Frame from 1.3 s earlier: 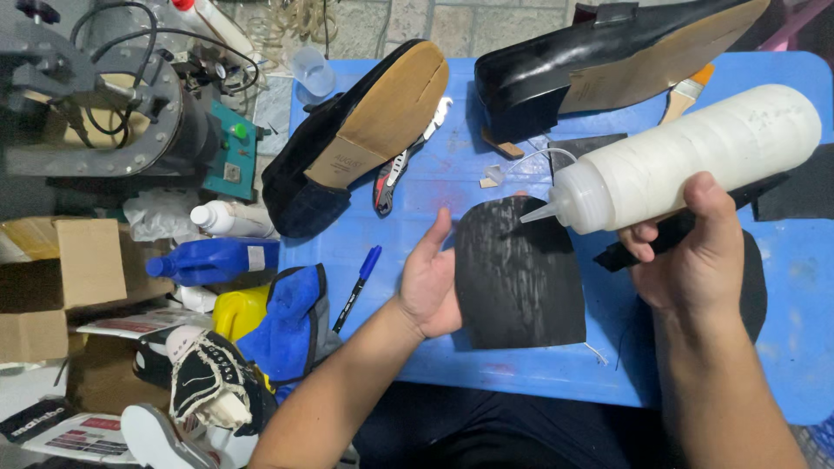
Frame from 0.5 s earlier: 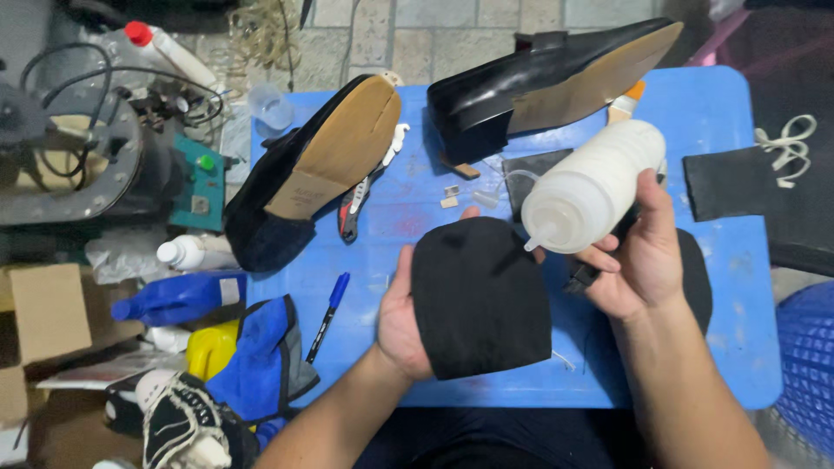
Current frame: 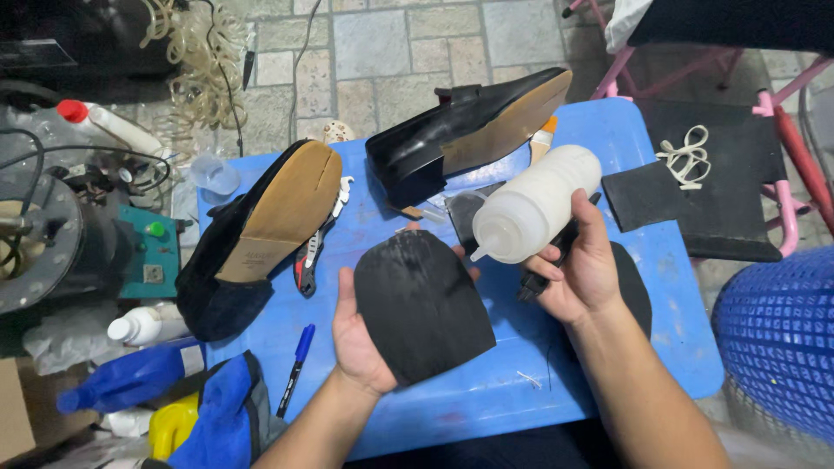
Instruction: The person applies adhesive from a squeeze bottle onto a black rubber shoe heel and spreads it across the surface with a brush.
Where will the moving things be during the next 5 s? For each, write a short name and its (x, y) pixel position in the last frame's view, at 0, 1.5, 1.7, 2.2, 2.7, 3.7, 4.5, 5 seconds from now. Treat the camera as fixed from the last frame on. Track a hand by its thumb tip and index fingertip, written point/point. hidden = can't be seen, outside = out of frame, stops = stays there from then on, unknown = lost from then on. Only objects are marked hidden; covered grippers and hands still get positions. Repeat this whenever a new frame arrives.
black rubber heel piece: (421, 309) (447, 311) (448, 311) (443, 307) (437, 304) (410, 294) stops
white squeeze bottle: (540, 203) (551, 211) (550, 213) (561, 208) (569, 212) (561, 234) (566, 247) (569, 242)
black glue brush: (553, 258) (581, 258) (581, 260) (591, 259) (599, 262) (605, 279) (618, 287) (621, 281)
left hand: (340, 262)/(418, 222) (352, 267)/(446, 244) (351, 268)/(447, 244) (337, 268)/(438, 238) (325, 274)/(433, 254) (294, 277)/(399, 241) (288, 272)/(396, 238) (288, 272)/(398, 237)
right hand: (585, 195)/(537, 194) (538, 247)/(541, 224) (535, 247)/(538, 224) (544, 240)/(550, 218) (551, 243)/(557, 218) (545, 274)/(550, 213) (555, 287)/(561, 231) (567, 280)/(563, 225)

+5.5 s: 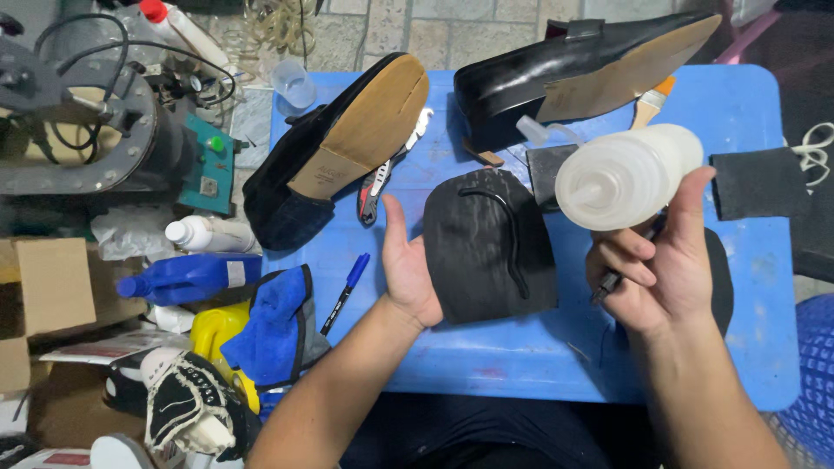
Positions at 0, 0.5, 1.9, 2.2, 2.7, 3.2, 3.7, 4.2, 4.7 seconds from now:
black rubber heel piece: (489, 248) (502, 271) (501, 264) (503, 267) (503, 260) (499, 246) (496, 239) (487, 229) (475, 216)
white squeeze bottle: (629, 176) (827, 49) (736, 95) stops
black glue brush: (628, 263) (738, 142) (607, 182) (576, 188) (607, 186) (608, 188) (601, 190) stops
left hand: (380, 198)/(489, 196) (398, 193)/(523, 180) (492, 254)/(504, 225) (493, 255)/(506, 229) (490, 253)/(502, 225) (483, 240)/(491, 210) (477, 232)/(482, 199) (467, 222)/(469, 192) (455, 215)/(451, 181)
right hand: (720, 173)/(626, 167) outside/(691, 94) (588, 195)/(606, 170) (558, 213)/(566, 192) (582, 199)/(596, 187) (580, 198)/(596, 191) (579, 194)/(596, 194) (580, 195)/(597, 204) (581, 190)/(595, 201)

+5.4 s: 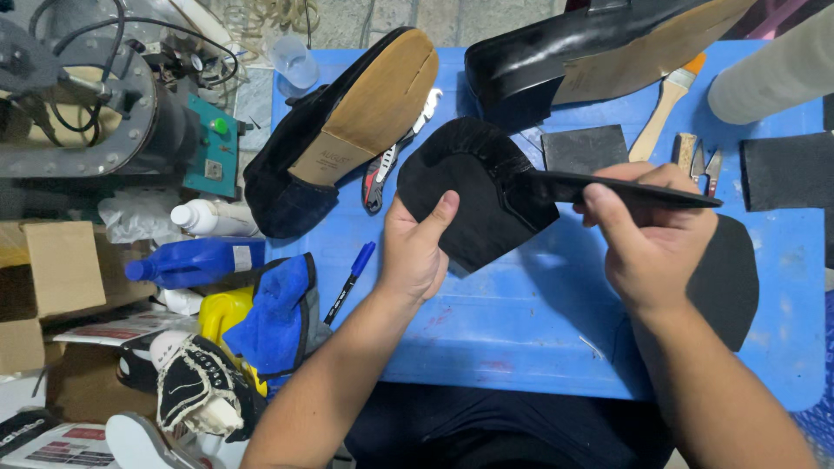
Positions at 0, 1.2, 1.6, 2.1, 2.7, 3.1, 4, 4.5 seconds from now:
black rubber heel piece: (476, 194) (486, 185) (487, 181) (498, 202) (506, 220) (509, 226) (494, 210) (483, 198)
black glue brush: (619, 191) (622, 205) (626, 206) (668, 204) (687, 175) (692, 169) (681, 166) (669, 182)
left hand: (450, 197)/(445, 165) (465, 215)/(439, 180) (476, 213)/(459, 172) (479, 221)/(466, 180) (484, 230)/(474, 187) (487, 230)/(473, 182) (473, 221)/(456, 183) (469, 218)/(445, 181)
right hand: (598, 192)/(620, 206) (638, 212)/(624, 202) (600, 191)/(623, 182) (627, 203)/(650, 182) (658, 180)/(684, 164) (649, 177)/(676, 162) (644, 159)/(673, 163) (651, 170)/(682, 206)

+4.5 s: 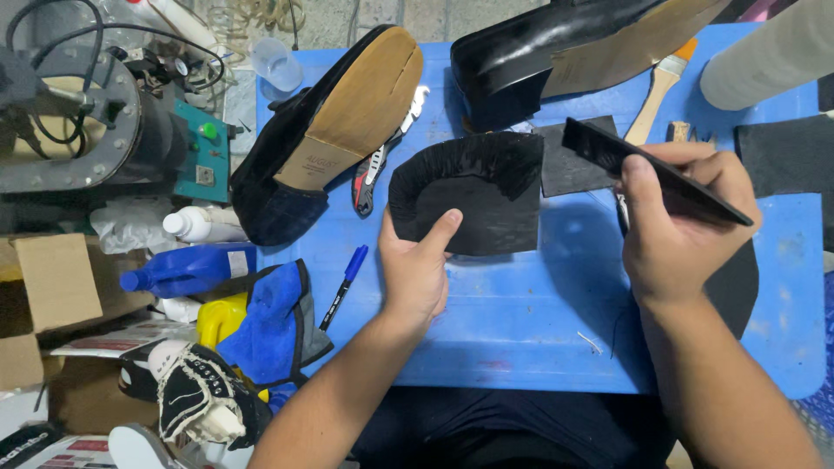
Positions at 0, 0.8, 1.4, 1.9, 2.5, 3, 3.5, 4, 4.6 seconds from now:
black rubber heel piece: (469, 194) (462, 190) (454, 183) (446, 179) (459, 187) (461, 190) (478, 199) (474, 202) (481, 208)
black glue brush: (655, 172) (631, 188) (574, 214) (605, 196) (572, 216) (538, 236) (557, 232) (546, 245) (563, 215)
left hand: (456, 216)/(430, 178) (451, 215)/(419, 178) (445, 211)/(411, 175) (438, 208)/(402, 176) (449, 213)/(417, 175) (454, 214)/(428, 181) (466, 219)/(450, 187) (466, 219)/(461, 191) (461, 220)/(469, 202)
right hand: (637, 160)/(670, 197) (618, 187)/(651, 218) (561, 205)/(593, 237) (585, 187)/(597, 197) (554, 215)/(586, 213) (523, 233)/(528, 214) (529, 213)/(542, 201) (519, 243)/(531, 224) (539, 209)/(556, 196)

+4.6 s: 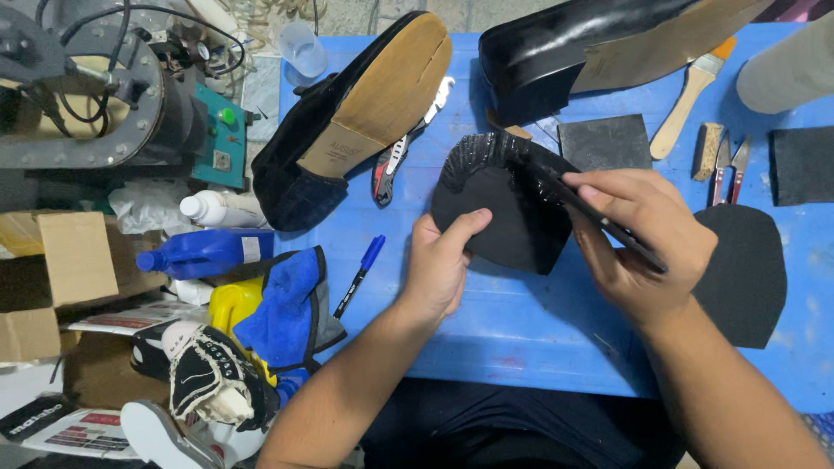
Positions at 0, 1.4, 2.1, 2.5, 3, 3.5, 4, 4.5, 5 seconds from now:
black rubber heel piece: (504, 203) (508, 220) (489, 179) (494, 181) (504, 182) (508, 190) (515, 196) (517, 202) (521, 204)
black glue brush: (594, 214) (582, 235) (617, 214) (609, 194) (598, 237) (572, 235) (600, 221) (567, 225) (580, 237)
left hand: (483, 215)/(492, 197) (466, 221)/(467, 216) (454, 212)/(473, 191) (461, 213)/(476, 191) (466, 214)/(482, 199) (478, 212)/(492, 204) (482, 218)/(498, 202) stops
right hand: (569, 206)/(588, 193) (567, 238)/(580, 221) (591, 207)/(609, 195) (589, 191)/(601, 181) (566, 221)/(583, 210) (552, 230)/(565, 215) (571, 204)/(584, 193) (551, 218)/(558, 197) (554, 227)/(566, 208)

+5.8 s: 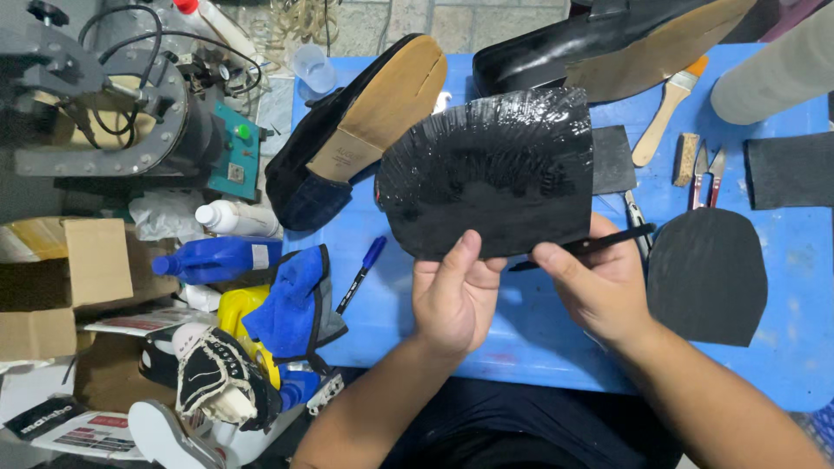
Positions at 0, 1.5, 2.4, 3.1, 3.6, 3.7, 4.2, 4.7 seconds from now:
black rubber heel piece: (490, 176) (516, 225) (507, 225) (510, 228) (507, 226) (507, 226) (496, 219) (487, 209)
white squeeze bottle: (778, 72) (778, 72) (792, 68) (696, 105) (699, 106) (705, 106) (713, 122) (703, 143)
black glue brush: (586, 246) (734, 172) (781, 160) (729, 170) (734, 172) (740, 172) (757, 186) (764, 206)
left hand: (468, 240)/(474, 200) (388, 191)/(503, 167) (389, 193)/(510, 186) (391, 193)/(512, 185) (388, 194)/(505, 179) (387, 195)/(503, 178) (374, 196)/(493, 174) (362, 194)/(482, 171)
right hand: (543, 257)/(540, 226) outside/(768, 126) outside/(816, 102) (687, 139)/(697, 112) (684, 141)/(712, 106) (686, 140)/(712, 107) (701, 157)/(723, 115) (690, 188)/(718, 130)

